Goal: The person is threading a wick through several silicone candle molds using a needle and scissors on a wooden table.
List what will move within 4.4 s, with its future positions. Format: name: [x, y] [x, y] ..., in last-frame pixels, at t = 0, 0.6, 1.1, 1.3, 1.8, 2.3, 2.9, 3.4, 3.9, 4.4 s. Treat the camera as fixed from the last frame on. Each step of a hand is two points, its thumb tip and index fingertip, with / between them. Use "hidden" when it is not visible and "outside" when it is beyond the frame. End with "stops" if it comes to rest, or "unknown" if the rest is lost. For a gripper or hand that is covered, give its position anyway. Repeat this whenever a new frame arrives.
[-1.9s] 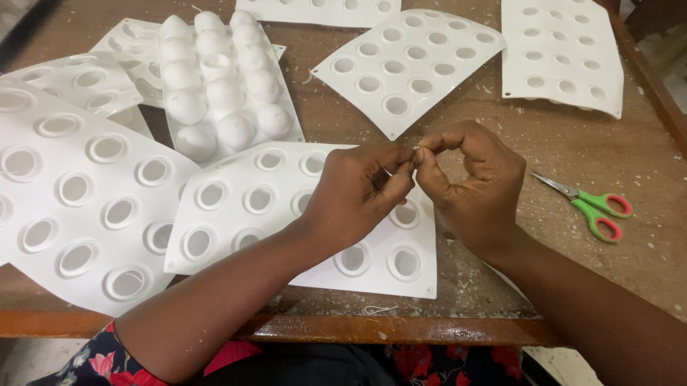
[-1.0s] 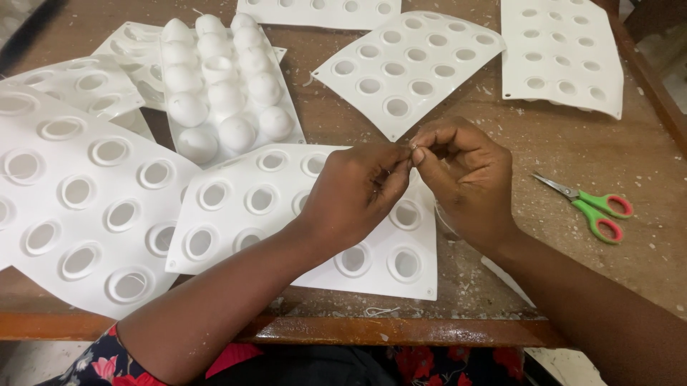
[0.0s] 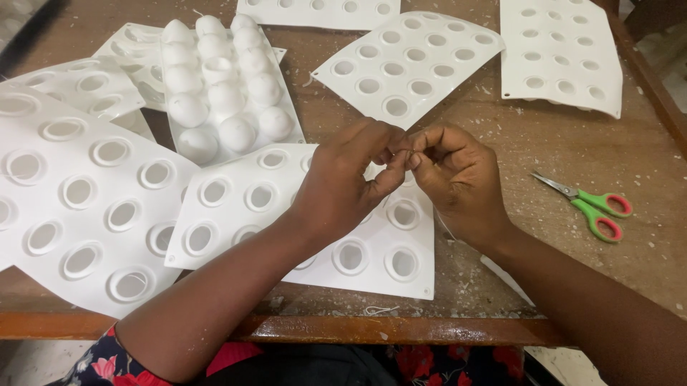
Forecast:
white silicone candle mold: [288, 209] [288, 209] [288, 209] [288, 209] [288, 209] [328, 205] [319, 136] [289, 134] [286, 141] [331, 161]
long metal needle: [409, 163] [398, 189] [398, 146] [405, 146] [432, 108] [433, 116] [438, 115] [426, 122] [404, 139] [395, 180]
white wick thread: [443, 225] [408, 147] [415, 197] [447, 221] [458, 262] [459, 267] [465, 273] [464, 281] [459, 280] [468, 307]
left hand: [406, 161]/[399, 146] [392, 143]/[386, 134] [383, 135]/[382, 135] [392, 146]/[390, 141] [339, 296]/[343, 253] [356, 194]/[355, 193] [331, 112]/[335, 125] [306, 131]/[313, 135] [319, 117]/[326, 116] [354, 126]/[364, 122]
right hand: [413, 160]/[409, 154] [410, 161]/[423, 147] [404, 173]/[404, 154] [425, 153]/[424, 150] [436, 149]/[431, 153] [443, 156]/[432, 161] [446, 157]/[437, 156] [439, 162]/[430, 161] [423, 170]/[409, 168] [409, 199]/[393, 186]

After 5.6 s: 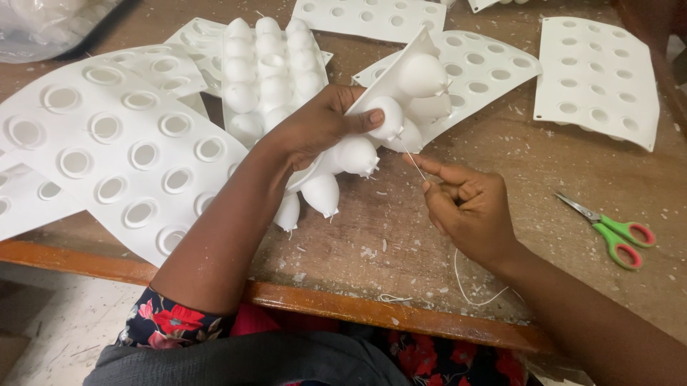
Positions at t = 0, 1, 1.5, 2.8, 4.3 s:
white silicone candle mold: [365, 139] [364, 153] [372, 161] [378, 152] [356, 140]
long metal needle: [416, 167] [416, 165] [413, 170] [435, 193] hidden
white wick thread: [463, 292] [458, 282] [458, 282] [447, 267] [447, 267]
left hand: [385, 116]/[393, 117] [397, 150]/[404, 130] [397, 160]/[409, 137] [410, 183]/[409, 162] [423, 192]/[427, 157]
right hand: [428, 186]/[410, 160] [426, 181]/[410, 162] [423, 183]/[408, 167] [496, 161]/[473, 168] [446, 161]/[434, 145]

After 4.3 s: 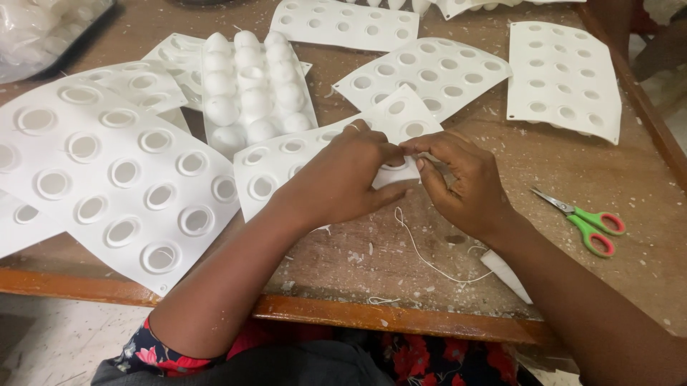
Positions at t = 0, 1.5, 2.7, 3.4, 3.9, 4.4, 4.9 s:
white silicone candle mold: [333, 145] [357, 161] [358, 160] [357, 160] [358, 160] stops
white wick thread: [424, 261] [426, 260] [428, 257] [443, 244] [447, 234] [443, 235] [451, 220]
left hand: [402, 193]/[404, 158] [385, 160]/[379, 141] [385, 162]/[379, 144] [385, 161]/[376, 145] [386, 162]/[378, 145] [378, 131]/[384, 131] [376, 141]/[384, 129]
right hand: [422, 162]/[410, 147] [423, 183]/[429, 179] [427, 209]/[416, 207] [436, 195]/[433, 193] [420, 180]/[416, 188] [412, 187]/[409, 198] [412, 172]/[409, 178]

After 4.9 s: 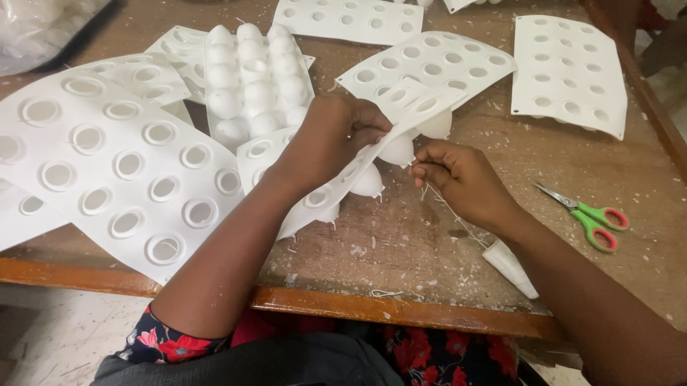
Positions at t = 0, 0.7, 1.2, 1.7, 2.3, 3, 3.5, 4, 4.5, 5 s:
white silicone candle mold: [363, 163] [363, 164] [363, 163] [363, 162] [363, 165] [374, 170] [357, 167] [348, 162] [350, 161] [361, 146]
long metal needle: [413, 167] [416, 172] [413, 176] [409, 171] [404, 174] [396, 155] [390, 139] [349, 97] hidden hidden
white wick thread: [456, 218] [447, 228] [443, 236] [447, 230] [444, 225] [444, 238] [417, 201] [379, 129] [358, 188] [426, 199]
left hand: [380, 138]/[388, 125] [386, 129]/[383, 130] [385, 141]/[379, 141] [381, 142]/[383, 131] [379, 147]/[385, 137] [385, 148]/[384, 141] [363, 116]/[370, 118] [312, 60]/[316, 62] [148, 35]/[183, 49] [405, 224]/[408, 169]
right hand: [416, 169]/[413, 176] [422, 172]/[417, 173] [417, 179]/[413, 183] [412, 175]/[409, 174] [411, 176]/[406, 177] [401, 174]/[394, 173] [405, 174]/[398, 178] [411, 180]/[407, 186] [427, 192]/[409, 189] [439, 201]/[434, 209]

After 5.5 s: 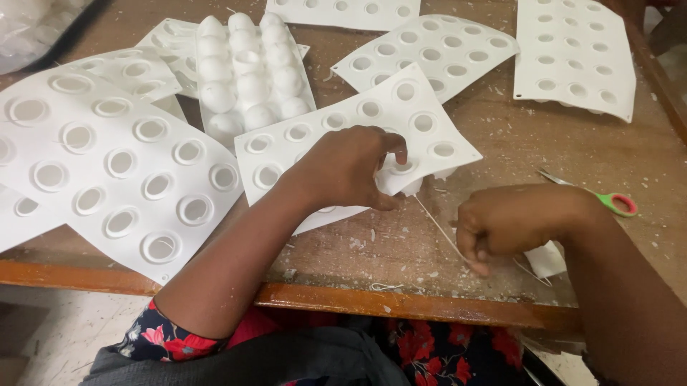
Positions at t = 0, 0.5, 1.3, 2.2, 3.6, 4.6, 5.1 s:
white silicone candle mold: [349, 131] [354, 131] [349, 143] [343, 148] [342, 141] stops
green and red scissors: [596, 198] [596, 198] [596, 198] [609, 210] [419, 261] [409, 250] [418, 252]
white wick thread: [442, 231] [429, 244] [476, 290] stops
left hand: [390, 209]/[398, 164] [390, 210]/[396, 162] [390, 211]/[395, 181] [386, 186]/[391, 179] [401, 171]/[394, 148] stops
right hand: [491, 255]/[495, 271] [476, 301]/[482, 316] [523, 195]/[519, 184] [594, 231]/[626, 239] [433, 218]/[371, 252] [418, 219]/[393, 260] [439, 221]/[389, 266]

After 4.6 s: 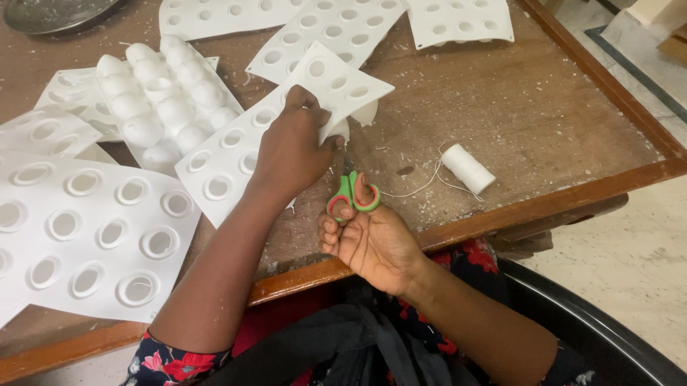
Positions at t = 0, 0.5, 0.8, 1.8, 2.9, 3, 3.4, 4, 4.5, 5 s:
green and red scissors: [348, 182] [355, 179] [353, 179] [356, 176] [358, 174] [358, 174] [355, 176] [358, 174] [362, 173] [355, 177]
right hand: [366, 174]/[356, 218] [384, 169]/[353, 224] [376, 168]/[352, 221] [380, 165]/[355, 219] [381, 165]/[359, 217] [379, 165]/[360, 217] [371, 173]/[364, 217] [376, 166]/[362, 216] [384, 164]/[362, 219] [373, 172]/[365, 221]

